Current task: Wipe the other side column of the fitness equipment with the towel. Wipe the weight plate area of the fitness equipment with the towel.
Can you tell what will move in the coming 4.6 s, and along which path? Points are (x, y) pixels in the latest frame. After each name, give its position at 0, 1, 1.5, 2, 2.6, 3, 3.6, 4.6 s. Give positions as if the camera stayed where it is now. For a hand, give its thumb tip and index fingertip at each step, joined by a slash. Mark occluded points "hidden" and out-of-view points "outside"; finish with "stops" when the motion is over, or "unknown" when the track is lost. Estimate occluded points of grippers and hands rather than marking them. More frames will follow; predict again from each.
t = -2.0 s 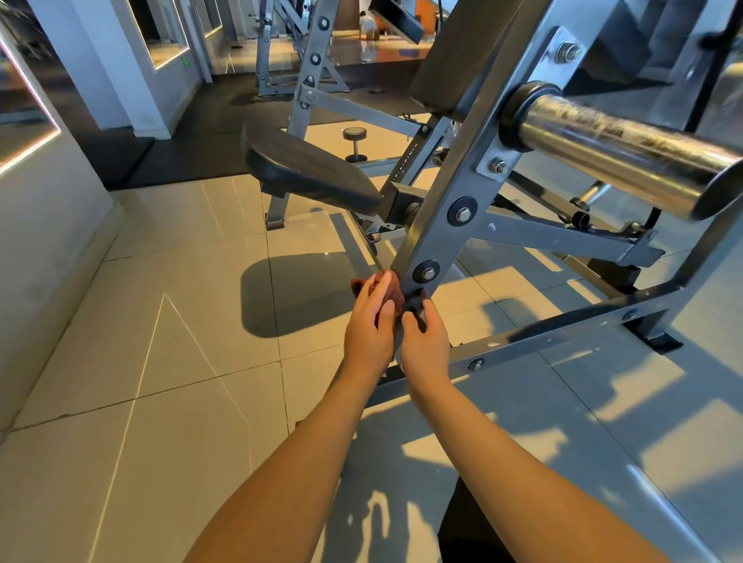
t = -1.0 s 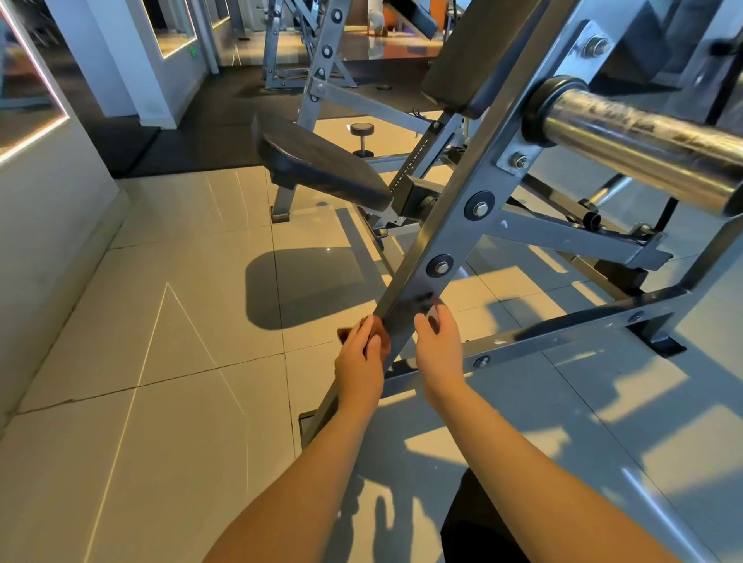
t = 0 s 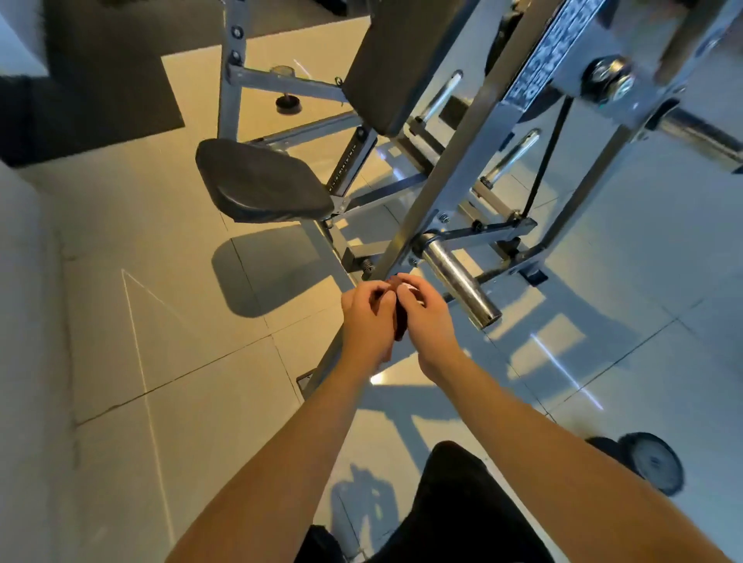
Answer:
reddish-brown towel: (397, 306) outside (730, 8) (679, 18) (621, 29) (623, 52) (615, 6) (579, 59)
left hand: (387, 292)/(390, 288) outside outside (647, 27)/(618, 47) (633, 45)/(603, 68) (653, 29)/(618, 10) (644, 48)/(609, 34) (639, 40)/(615, 45)
right hand: (404, 289)/(394, 282) outside outside outside (627, 30)/(603, 29) (631, 42)/(608, 43) (625, 25)/(599, 15) (598, 79)/(571, 76)

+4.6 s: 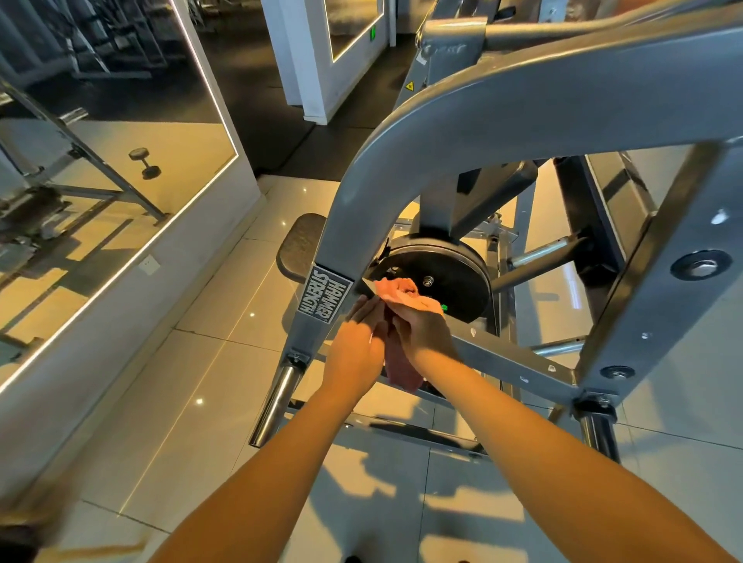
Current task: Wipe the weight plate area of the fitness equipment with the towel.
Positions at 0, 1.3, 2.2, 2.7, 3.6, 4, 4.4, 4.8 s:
reddish-brown towel: (399, 311) (458, 313) (494, 336) (470, 319) (462, 334) (494, 344) (474, 359) (462, 347)
left hand: (377, 328)/(382, 319) (453, 344)/(450, 322) (457, 347)/(454, 323) (463, 349)/(458, 326) (439, 343)/(435, 320) (445, 349)/(440, 324) (444, 349)/(436, 323) (456, 361)/(447, 343)
right hand: (395, 335)/(395, 319) (458, 344)/(462, 327) (488, 348)/(492, 334) (458, 347)/(460, 324) (455, 322)/(456, 312) (500, 336)/(487, 331) (483, 360)/(497, 339) (467, 353)/(475, 331)

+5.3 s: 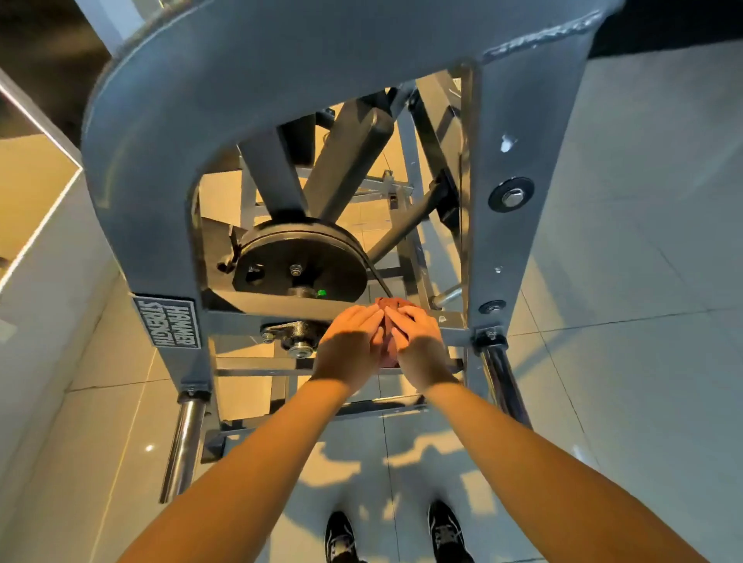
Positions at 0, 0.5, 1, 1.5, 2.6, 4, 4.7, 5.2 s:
reddish-brown towel: (390, 327) (409, 333) (419, 333) (429, 336) (419, 341) (422, 347) (420, 344) (413, 346)
left hand: (390, 342)/(380, 326) (404, 330)/(409, 314) (404, 332)/(405, 320) (395, 343)/(401, 327) (390, 347)/(396, 330) (422, 379)/(413, 364) (418, 339)/(411, 331) (403, 347)/(415, 337)
right hand: (383, 339)/(394, 319) (399, 336)/(408, 315) (429, 329)/(427, 304) (442, 338)/(449, 313) (422, 339)/(421, 332) (427, 366)/(410, 368) (442, 337)/(426, 323) (449, 344)/(437, 322)

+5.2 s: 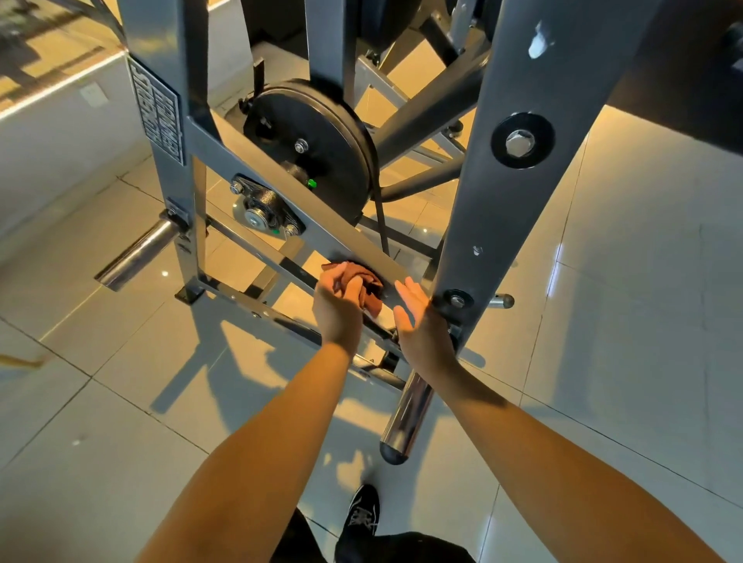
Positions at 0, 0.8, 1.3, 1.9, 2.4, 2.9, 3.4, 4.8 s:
reddish-brown towel: (360, 286) (392, 319) (396, 308) (397, 285) (356, 240) (297, 192) (235, 200) (185, 213)
left hand: (353, 281)/(365, 276) (402, 314)/(401, 305) (391, 305)/(394, 290) (345, 284)/(352, 269) (303, 231)/(320, 206) (245, 195)/(261, 184) (219, 186)/(238, 187) (163, 219)/(176, 210)
right hand: (398, 309)/(402, 284) (407, 318)/(408, 288) (411, 313)/(409, 294) (403, 275)/(408, 278) (364, 241)/(346, 243) (283, 191)/(299, 185) (246, 207)/(248, 185) (181, 214)/(179, 206)

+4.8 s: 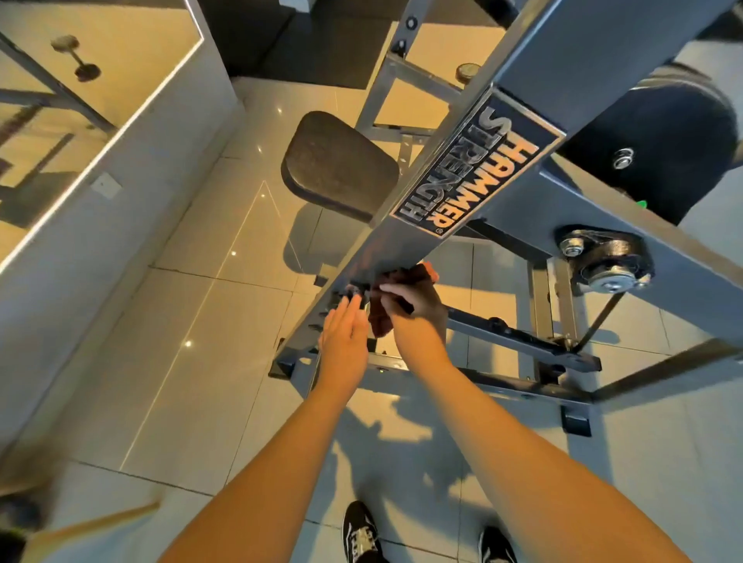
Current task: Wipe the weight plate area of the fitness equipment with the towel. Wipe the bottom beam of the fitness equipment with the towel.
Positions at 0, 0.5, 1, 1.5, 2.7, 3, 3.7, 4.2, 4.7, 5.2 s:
reddish-brown towel: (395, 295) (404, 287) (384, 298) (397, 337) (413, 329) (439, 360) (466, 321) (466, 314) (470, 351) (458, 312)
left hand: (357, 311)/(354, 292) (358, 319)/(360, 297) (366, 323)/(363, 304) (397, 346)/(398, 334) (409, 326)/(405, 314) (426, 347)/(430, 345) (441, 329)/(439, 319) (440, 328)/(439, 315) (461, 351)/(460, 345) (437, 328)/(439, 315)
right hand: (390, 298)/(384, 289) (398, 287)/(396, 275) (386, 296)/(378, 286) (412, 335)/(406, 323) (426, 317)/(413, 312) (445, 343)/(436, 338) (475, 320)/(473, 306) (461, 323)/(460, 313) (479, 344)/(477, 329) (451, 321)/(448, 307)

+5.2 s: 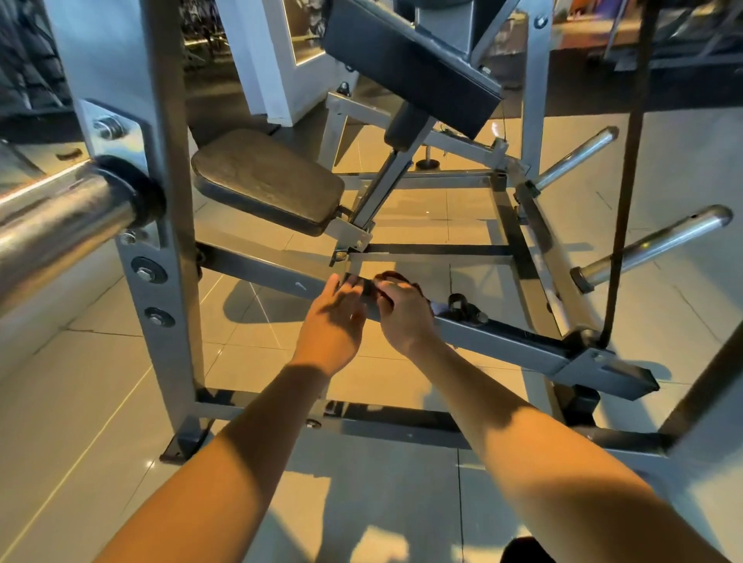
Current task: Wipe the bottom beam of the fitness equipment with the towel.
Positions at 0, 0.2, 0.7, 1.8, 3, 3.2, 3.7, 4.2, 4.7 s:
reddish-brown towel: (392, 282) (398, 287) (410, 292) (404, 287) (325, 343) (299, 305) (318, 311) (317, 311) (315, 305)
left hand: (359, 307)/(364, 290) (360, 308)/(358, 288) (358, 305)/(361, 284) (356, 301)/(360, 283) (308, 323)/(322, 314) (280, 299)/(278, 284) (316, 298)/(319, 290) (313, 298)/(317, 288) (307, 299)/(304, 284)
right hand: (381, 294)/(378, 280) (396, 298)/(391, 283) (409, 304)/(407, 291) (368, 291)/(360, 276) (345, 325)/(333, 306) (329, 303)/(328, 278) (334, 303)/(331, 279) (334, 308)/(333, 280) (340, 308)/(338, 283)

